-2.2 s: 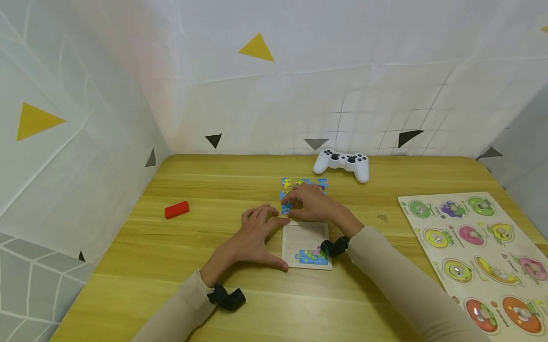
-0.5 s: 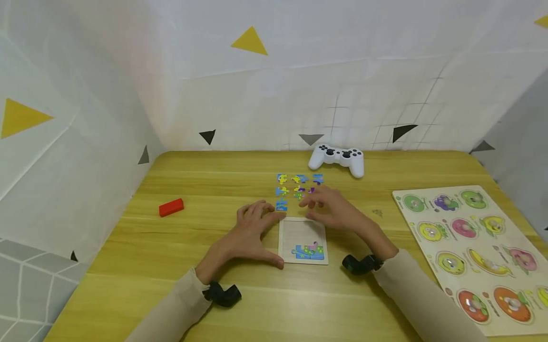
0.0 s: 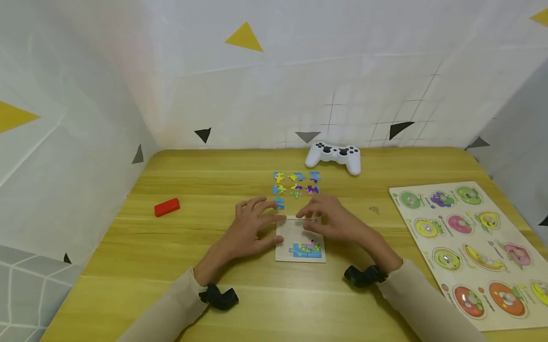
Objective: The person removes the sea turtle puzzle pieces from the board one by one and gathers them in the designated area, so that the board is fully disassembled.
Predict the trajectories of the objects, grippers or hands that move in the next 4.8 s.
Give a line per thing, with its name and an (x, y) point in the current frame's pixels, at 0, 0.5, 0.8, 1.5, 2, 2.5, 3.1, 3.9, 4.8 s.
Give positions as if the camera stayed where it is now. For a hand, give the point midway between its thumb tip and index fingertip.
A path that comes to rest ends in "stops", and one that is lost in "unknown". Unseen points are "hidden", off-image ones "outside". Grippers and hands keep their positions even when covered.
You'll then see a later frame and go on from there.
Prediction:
right hand: (306, 224) (303, 246) (303, 250) (306, 247) (306, 248) (304, 254) (303, 255) (303, 250) (304, 241)

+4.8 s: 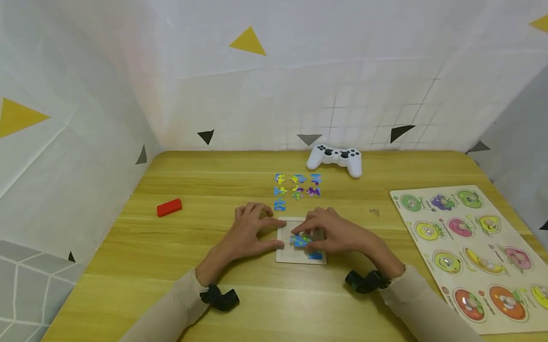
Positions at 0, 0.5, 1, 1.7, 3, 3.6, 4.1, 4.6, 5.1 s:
blue and green edge puzzle piece: (301, 241) (302, 227) (301, 213) (298, 207) stops
right hand: (304, 242) (306, 228) (305, 214) (303, 210) (302, 208) (300, 208) (301, 206) (306, 210) (312, 218)

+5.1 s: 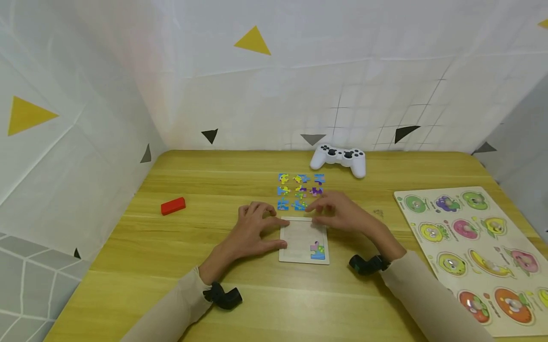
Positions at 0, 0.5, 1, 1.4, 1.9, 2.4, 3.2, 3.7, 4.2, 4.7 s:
right hand: (315, 217) (317, 224) (326, 216) (332, 214) (323, 232) (317, 251) (320, 256) stops

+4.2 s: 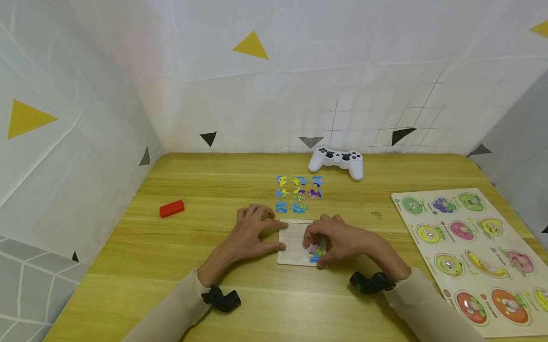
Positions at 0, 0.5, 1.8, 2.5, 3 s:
pink, green and blue corner puzzle piece: (315, 253) (315, 253) (317, 231) (323, 212) (318, 210)
right hand: (318, 258) (318, 260) (317, 234) (326, 215) (322, 211)

